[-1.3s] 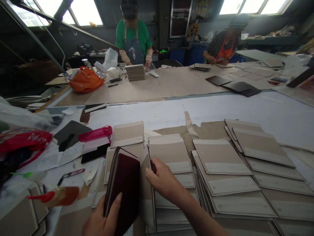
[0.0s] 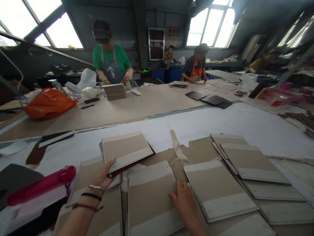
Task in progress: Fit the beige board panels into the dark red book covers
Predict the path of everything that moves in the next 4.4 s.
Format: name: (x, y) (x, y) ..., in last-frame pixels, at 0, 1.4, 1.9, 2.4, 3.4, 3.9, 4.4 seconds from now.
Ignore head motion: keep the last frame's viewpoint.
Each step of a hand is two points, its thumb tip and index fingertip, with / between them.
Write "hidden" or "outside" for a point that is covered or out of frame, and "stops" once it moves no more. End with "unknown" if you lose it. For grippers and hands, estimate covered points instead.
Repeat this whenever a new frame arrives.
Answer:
small bunch of dark red covers with beige panels: (127, 152) (139, 148) stops
beige board panel with dark red back: (152, 197) (159, 212) outside outside hidden hidden hidden
right hand: (174, 194)/(176, 187) (173, 186)/(175, 184) (158, 188)/(162, 186) (114, 177)/(116, 178) outside/(185, 233) unknown

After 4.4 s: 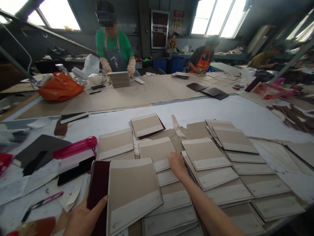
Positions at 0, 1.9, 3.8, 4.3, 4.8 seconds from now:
thick bunch of dark red covers with beige panels: (100, 193) (120, 192) (180, 149) (178, 151) (177, 152)
beige board panel with dark red back: (157, 153) (156, 166) (187, 151) hidden hidden
beige board panel with dark red back: (205, 153) (205, 153) (205, 153) (201, 169) (199, 166)
left hand: (108, 194)/(104, 194) (106, 191)/(105, 189) (190, 146)/(178, 146) (180, 148)/(172, 147) (178, 149)/(170, 147)
right hand: (167, 158)/(168, 159) (169, 154)/(172, 154) (186, 135)/(187, 142) (209, 151)/(214, 150) (205, 146)/(210, 146)

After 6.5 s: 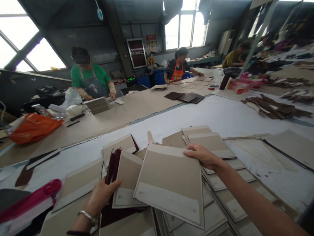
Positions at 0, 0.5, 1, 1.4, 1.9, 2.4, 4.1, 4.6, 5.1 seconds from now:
thick bunch of dark red covers with beige panels: (117, 180) (114, 181) (126, 176) (138, 175) (136, 175) (125, 172) hidden hidden (145, 174)
beige board panel with dark red back: (128, 180) (119, 182) hidden hidden hidden hidden hidden hidden hidden
beige board panel with dark red back: (171, 184) (141, 178) (142, 178) hidden hidden hidden hidden hidden hidden
beige board panel with dark red back: hidden (179, 193) (179, 193) (179, 193) (177, 181) (141, 181) hidden hidden hidden
beige board panel with dark red back: (213, 144) (213, 144) (213, 144) (213, 144) (213, 144) (213, 144) (213, 144) (207, 147) (205, 142)
left hand: (121, 177)/(118, 178) (121, 178)/(117, 181) (131, 169)/(127, 174) (139, 174)/(134, 170) (137, 175)/(132, 171) (133, 174)/(128, 173) unknown
right hand: (183, 152)/(189, 152) (151, 140)/(150, 138) (132, 151)/(133, 154) (162, 166)/(164, 163) (176, 161)/(175, 160) (146, 153)/(146, 159) (169, 157)/(173, 158) (217, 152)/(229, 149) (216, 141)/(220, 141)

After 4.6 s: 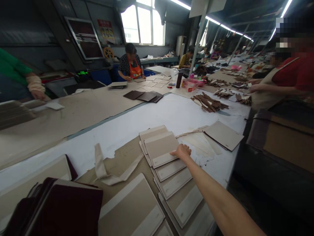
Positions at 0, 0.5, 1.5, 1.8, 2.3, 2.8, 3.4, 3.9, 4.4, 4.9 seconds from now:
thick bunch of dark red covers with beige panels: hidden outside outside outside outside (81, 203) (83, 187) (82, 187) (87, 176) (105, 175)
beige board panel with dark red back: (163, 149) (157, 147) outside outside (50, 230) hidden hidden hidden hidden hidden
beige board panel with dark red back: (130, 210) (130, 210) (130, 210) (132, 218) (72, 222) hidden hidden hidden hidden hidden
right hand: (171, 153)/(180, 147) (166, 144)/(170, 142) (110, 212)/(115, 208) (145, 184)/(146, 182) (80, 187)/(82, 181) (49, 205)/(89, 160) (72, 193)/(74, 159) (87, 200)/(98, 166) (98, 194)/(102, 166) (123, 163)/(126, 151)

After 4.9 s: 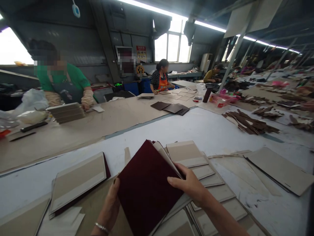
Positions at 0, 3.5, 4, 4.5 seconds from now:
small bunch of dark red covers with beige panels: (79, 182) hidden hidden (90, 179)
thick bunch of dark red covers with beige panels: (149, 187) hidden hidden (79, 234)

